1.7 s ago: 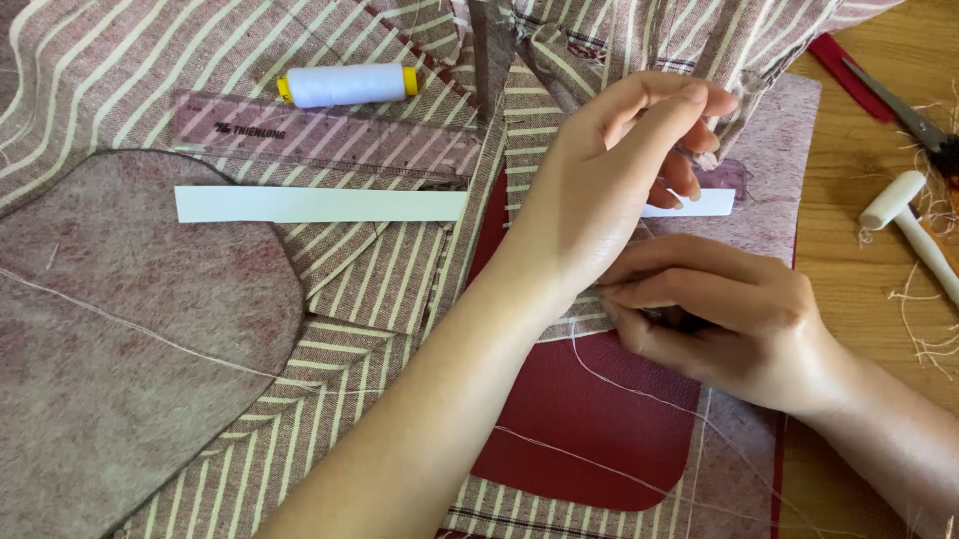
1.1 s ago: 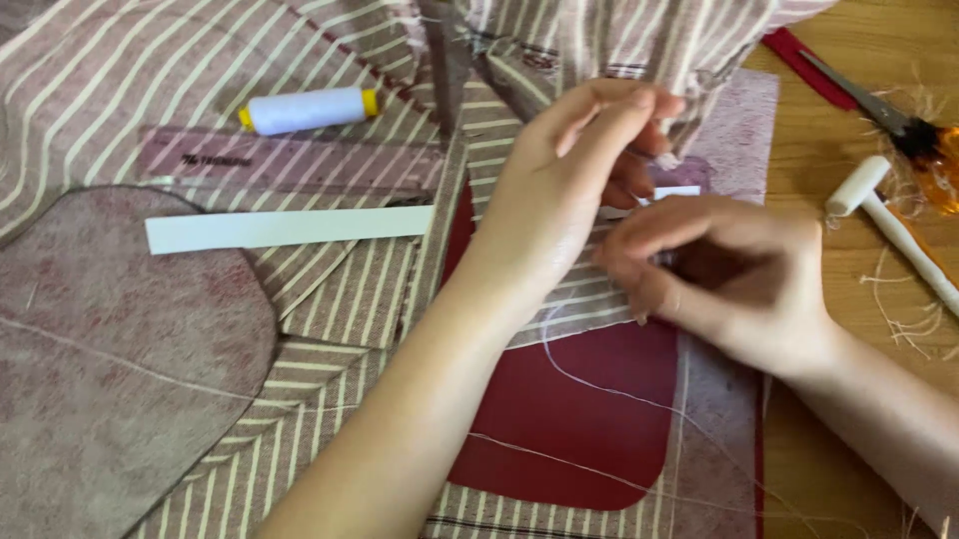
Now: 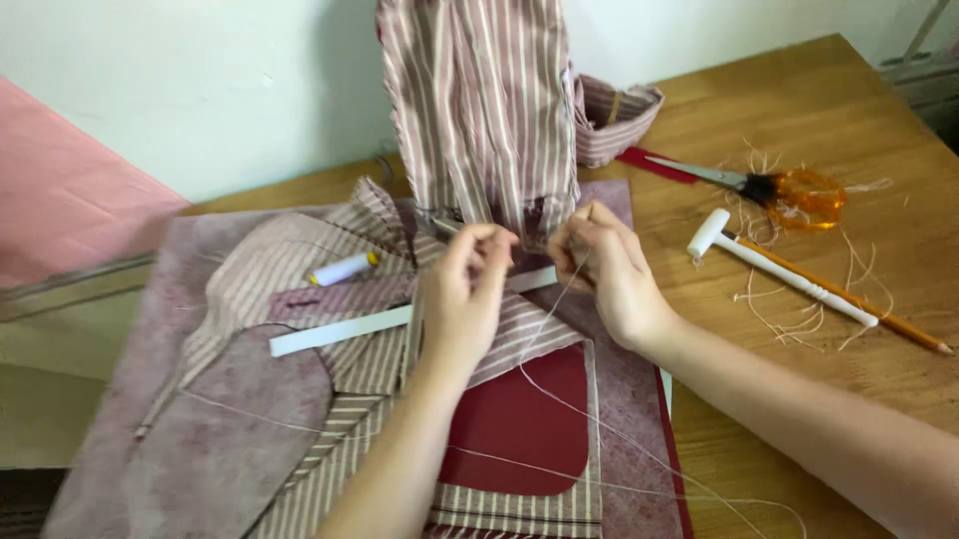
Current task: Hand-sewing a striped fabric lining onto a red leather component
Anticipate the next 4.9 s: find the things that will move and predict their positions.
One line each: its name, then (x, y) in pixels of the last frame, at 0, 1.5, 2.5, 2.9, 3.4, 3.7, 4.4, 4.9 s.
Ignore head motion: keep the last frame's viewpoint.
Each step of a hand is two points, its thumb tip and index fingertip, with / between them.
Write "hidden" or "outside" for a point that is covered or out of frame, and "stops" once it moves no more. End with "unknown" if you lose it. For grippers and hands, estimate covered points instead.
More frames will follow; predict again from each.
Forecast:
sewing needle with white thread: (557, 240) (550, 215) (528, 249) (517, 236) (520, 235) (509, 265) (519, 244) (538, 241)
striped fabric lining panel: (509, 347) (475, 335) (475, 340) (478, 340) (477, 338) (474, 344) stops
left hand: (508, 238)/(513, 239) (523, 287)/(518, 270) (528, 267)/(522, 261) (501, 236)/(508, 249) (498, 238)/(506, 254) (504, 254)/(504, 256) (502, 246)/(516, 255) (498, 282)/(487, 257)
right hand: (578, 220)/(568, 241) (571, 201)/(573, 216) (546, 253)/(543, 255) (583, 199)/(592, 230) (717, 121)/(715, 116) (529, 278)/(522, 226) (541, 254)/(532, 242) (554, 238)/(548, 245)

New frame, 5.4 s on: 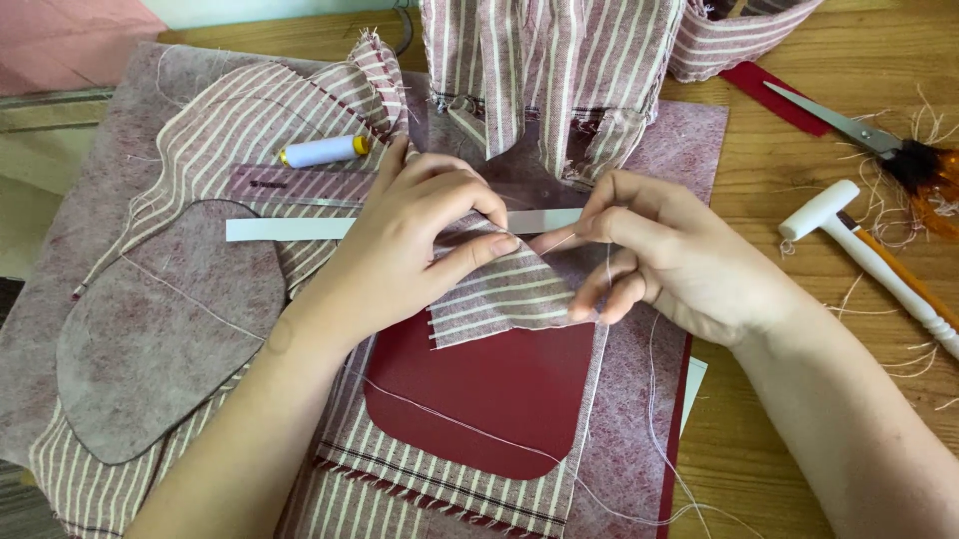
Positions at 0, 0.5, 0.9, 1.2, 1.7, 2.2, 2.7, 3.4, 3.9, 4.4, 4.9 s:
sewing needle with white thread: (560, 229) (560, 232) (562, 229) (567, 210) (591, 163) (575, 187) (527, 285) (543, 204) (549, 196) (552, 190) (538, 205)
rounded red leather piece: (482, 358) (482, 358) (482, 358) (482, 358) (481, 335) (485, 330) (484, 326) (483, 323) stops
left hand: (513, 252)/(496, 237) (505, 239)/(486, 227) (429, 199)/(492, 186) (394, 235)/(449, 157) (449, 198)/(472, 158) (460, 182)/(447, 165) (458, 170)/(440, 157) (476, 167)/(460, 124) (461, 168)/(432, 103) (461, 179)/(448, 154) (452, 164)/(443, 141)
right hand: (578, 228)/(592, 235) (583, 227)/(592, 228) (588, 209)/(593, 223) (596, 198)/(605, 216) (620, 162)/(632, 177) (628, 168)/(639, 194) (571, 281)/(553, 265) (571, 216)/(567, 214) (581, 204)/(576, 198) (586, 199)/(583, 190) (572, 214)/(565, 202)

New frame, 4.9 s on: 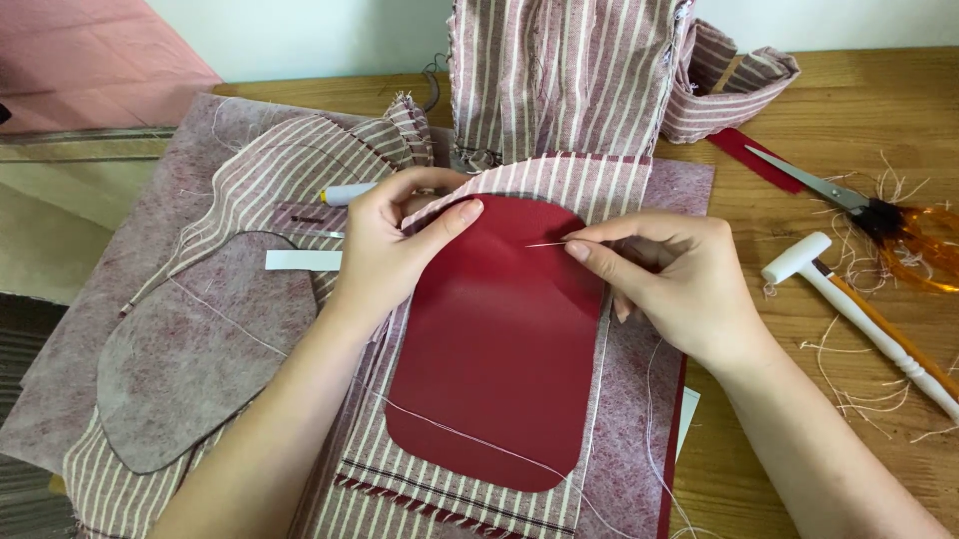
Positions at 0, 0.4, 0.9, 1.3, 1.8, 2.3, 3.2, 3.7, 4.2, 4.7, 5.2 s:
sewing needle with white thread: (548, 244) (550, 240) (553, 234) (546, 245) (543, 249) (535, 272) (557, 234) (559, 239) stops
striped fabric lining panel: (498, 341) (499, 340) (497, 339) (495, 339) (493, 340) (491, 342) (491, 353) (488, 359) stops
rounded red leather piece: (498, 341) (500, 341) (497, 340) (495, 339) (495, 340) (490, 342) (492, 350) (490, 355) stops
left hand: (474, 206)/(467, 186) (472, 204)/(464, 186) (469, 200)/(466, 188) (468, 198)/(467, 184) (469, 199)/(466, 188) (470, 206)/(461, 184) (450, 235)/(456, 213) (435, 221)/(453, 235) (487, 224)/(471, 219) (503, 254)/(508, 231) (502, 246)/(510, 233)
right hand: (579, 253)/(573, 242) (578, 247)/(574, 239) (587, 243)/(581, 233) (569, 255)/(567, 248) (570, 262)/(567, 252) (557, 281)/(554, 271) (588, 234)/(585, 242) (584, 254)/(587, 251) (576, 261)/(582, 269) (578, 266)/(584, 268) (583, 253)/(580, 257)

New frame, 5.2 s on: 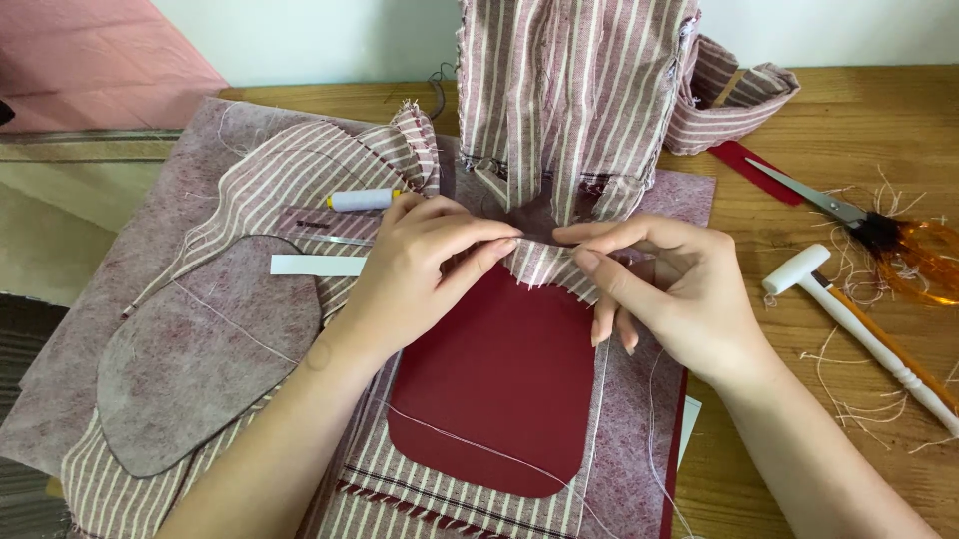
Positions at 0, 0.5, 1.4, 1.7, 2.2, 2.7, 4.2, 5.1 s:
sewing needle with white thread: (559, 249) (559, 249) (579, 241) (570, 231) (596, 243) (591, 212) (550, 256) (541, 268)
striped fabric lining panel: (491, 368) (491, 369) (493, 367) (494, 366) (495, 362) (496, 355) (500, 347) (501, 342)
rounded red leather piece: (493, 362) (493, 363) (494, 361) (495, 360) (496, 357) (498, 354) (502, 349) (502, 343)
left hand: (505, 250)/(513, 237) (518, 262)/(518, 240) (498, 242)/(507, 232) (511, 268)/(524, 221) (498, 227)/(487, 236) (512, 234)/(502, 200) (474, 233)/(467, 170) (465, 221)/(475, 198)
right hand: (585, 258)/(583, 263) (586, 260)/(580, 256) (595, 252)/(613, 260) (600, 244)/(603, 250) (640, 229)/(623, 245) (616, 220)/(610, 207) (580, 260)/(573, 248) (569, 274)/(562, 257)

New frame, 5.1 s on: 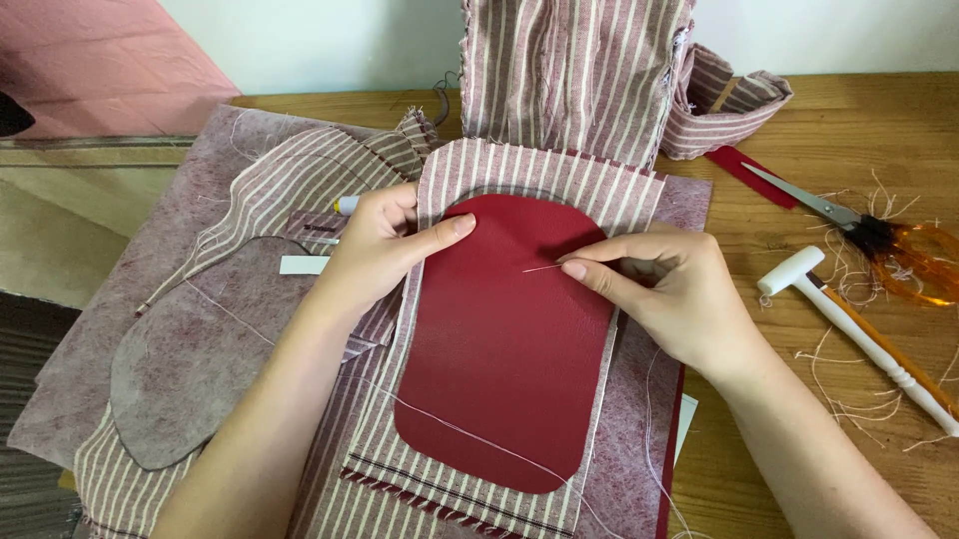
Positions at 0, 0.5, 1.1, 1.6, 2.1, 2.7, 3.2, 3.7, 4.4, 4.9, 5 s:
sewing needle with white thread: (544, 268) (545, 264) (541, 271) (549, 254) (550, 255) (549, 254) (553, 249) stops
left hand: (470, 222)/(480, 200) (470, 225)/(480, 211) (488, 236)/(483, 205) (488, 230)/(485, 200) (488, 237)/(476, 191) (487, 233)/(485, 199) (486, 226)/(492, 204) (485, 226)/(490, 205) (469, 223)/(482, 216) (472, 239)/(483, 211) (472, 236)/(482, 211)
right hand: (572, 274)/(564, 257) (574, 268)/(570, 257) (571, 276)/(563, 257) (581, 261)/(579, 246) (583, 263)/(579, 248) (582, 261)/(579, 246) stops

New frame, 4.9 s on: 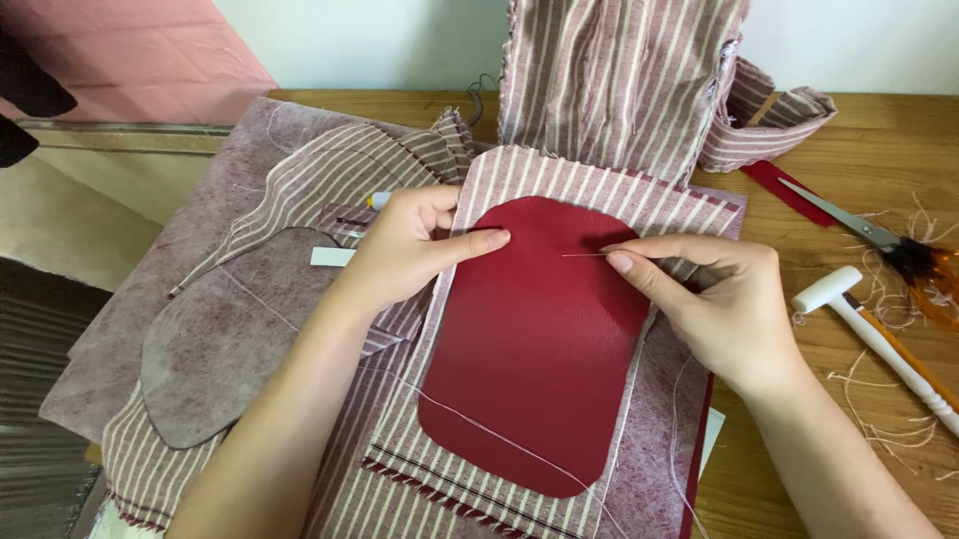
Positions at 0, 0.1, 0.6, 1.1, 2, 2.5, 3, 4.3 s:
sewing needle with white thread: (586, 255) (586, 253) (586, 253) (672, 198) (587, 259) (590, 261) (553, 311) (590, 263)
striped fabric lining panel: (535, 346) (534, 345) (533, 343) (528, 342) (526, 337) (525, 334) (523, 304) (565, 236)
rounded red leather piece: (536, 344) (536, 343) (535, 342) (530, 340) (527, 334) (527, 327) (523, 291) (572, 217)
left hand: (503, 239)/(515, 212) (503, 236)/(513, 212) (503, 230)/(511, 218) (502, 232)/(513, 209) (501, 225)/(507, 180) (491, 211)/(490, 175) (458, 172)/(452, 142) (487, 303)/(509, 188)
right hand: (617, 264)/(613, 247) (618, 264)/(614, 246) (619, 263)/(618, 246) (692, 204)/(687, 206) (623, 269)/(620, 251) (625, 269)/(620, 251) (586, 320)/(572, 298) (618, 272)/(614, 254)

